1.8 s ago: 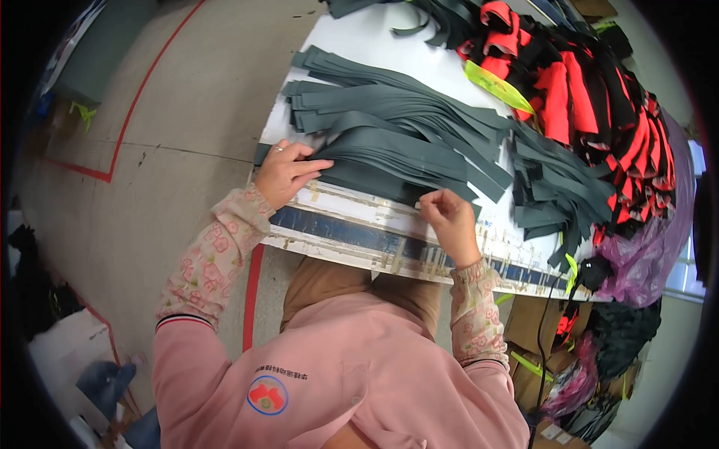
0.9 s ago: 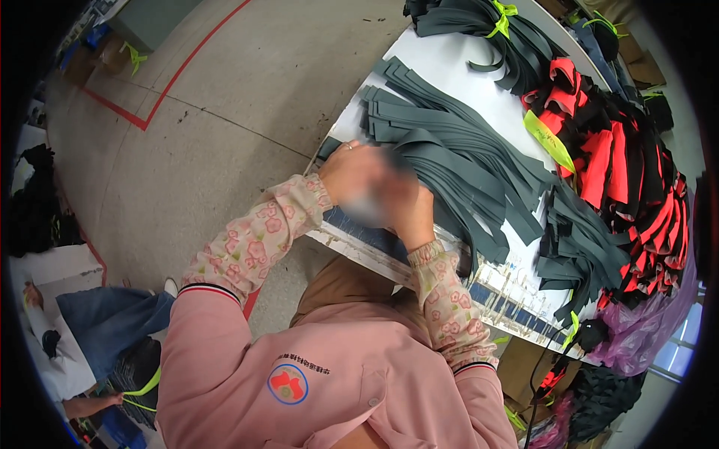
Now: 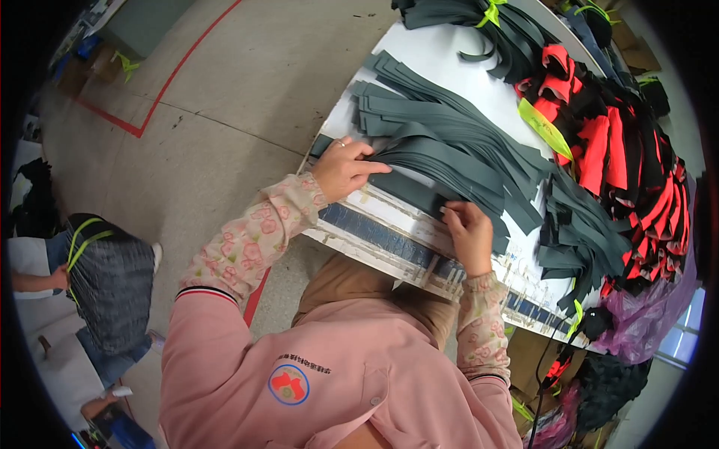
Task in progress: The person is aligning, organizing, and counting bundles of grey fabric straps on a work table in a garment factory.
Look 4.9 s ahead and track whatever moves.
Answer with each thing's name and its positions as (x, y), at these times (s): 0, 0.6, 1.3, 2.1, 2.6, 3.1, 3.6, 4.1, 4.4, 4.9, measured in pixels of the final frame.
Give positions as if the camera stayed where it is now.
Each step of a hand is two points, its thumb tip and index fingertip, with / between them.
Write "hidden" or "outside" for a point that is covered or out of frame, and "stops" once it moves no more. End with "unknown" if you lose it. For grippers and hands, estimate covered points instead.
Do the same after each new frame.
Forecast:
bundle of grey fabric straps: (413, 168) (425, 173) (425, 179) (420, 163) (421, 164) (418, 162) (432, 170) (429, 171) (425, 175) (422, 172)
small white chalk piece: (443, 210) (463, 229) hidden hidden hidden (428, 200) (462, 228) (464, 226) (432, 209) (372, 179)
left hand: (364, 174)/(386, 172) (361, 183)/(379, 169) (369, 181)/(384, 176) (366, 174)/(388, 167) (368, 175)/(391, 165) (365, 172)/(388, 165) (360, 184)/(379, 166) (360, 180)/(379, 166) (360, 173)/(379, 170) (364, 170)/(370, 162)
right hand: (450, 211)/(449, 208) (467, 232)/(467, 229) (434, 235)/(430, 228) (385, 186)/(387, 181) (378, 181)/(380, 178) (435, 201)/(433, 199) (466, 233)/(466, 227) (470, 227)/(467, 225) (400, 231)/(400, 204) (376, 182)/(377, 177)

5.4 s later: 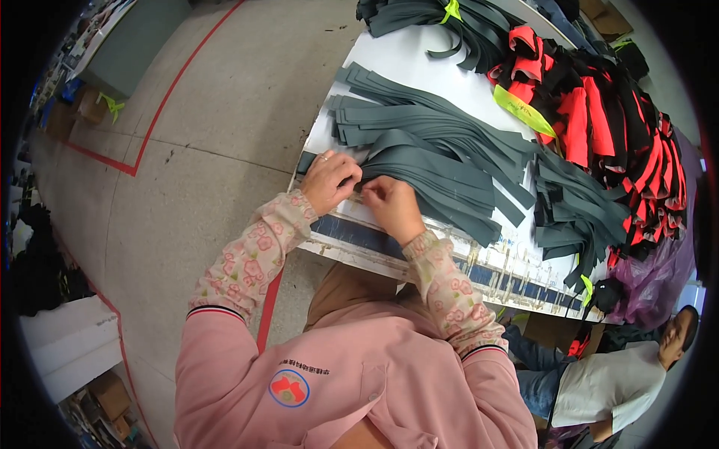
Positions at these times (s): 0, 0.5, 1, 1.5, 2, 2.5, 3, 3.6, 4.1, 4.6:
small white chalk piece: (361, 191) (454, 222) (453, 223) (420, 231) (362, 190) (414, 207) (457, 223) (457, 223) (386, 189) (361, 188)
right hand: (367, 193)/(367, 189) (459, 223)/(460, 222) (458, 226)/(459, 222) (421, 233)/(416, 225) (365, 192)/(366, 189) (365, 191)/(367, 188) (463, 222)/(461, 220) (460, 224)/(459, 223) (388, 194)/(393, 172) (366, 188)/(367, 187)

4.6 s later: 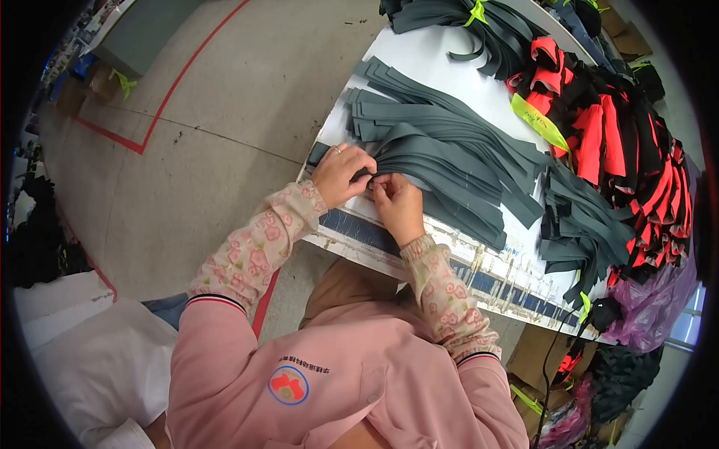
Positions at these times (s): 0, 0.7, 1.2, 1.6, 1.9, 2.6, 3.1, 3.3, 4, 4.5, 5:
small white chalk piece: (372, 185) (465, 221) (462, 228) (457, 229) (396, 197) (440, 214) (466, 224) (460, 228) hidden hidden hidden
left hand: (366, 177)/(371, 169) (359, 183)/(384, 180) stops
right hand: (377, 186)/(378, 184) (470, 222)/(469, 218) (467, 229)/(467, 229) (466, 228)/(464, 229) (402, 198)/(403, 186) (376, 187)/(380, 186) (474, 225)/(473, 226) (467, 228)/(467, 228) (438, 233)/(437, 233) (378, 187)/(379, 187) (375, 187)/(377, 188)

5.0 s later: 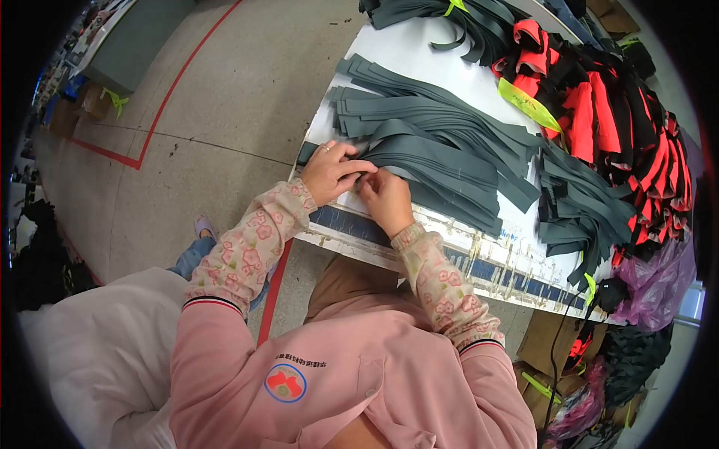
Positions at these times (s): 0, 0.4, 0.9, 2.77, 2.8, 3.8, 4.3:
small white chalk piece: hidden (443, 208) (455, 217) hidden hidden (399, 198) (457, 217)
right hand: (365, 182)/(367, 182) (448, 207)/(446, 205) (460, 217)/(460, 218) (369, 180)/(374, 184) (369, 180)/(374, 184) (408, 193)/(405, 196) (462, 216)/(461, 218)

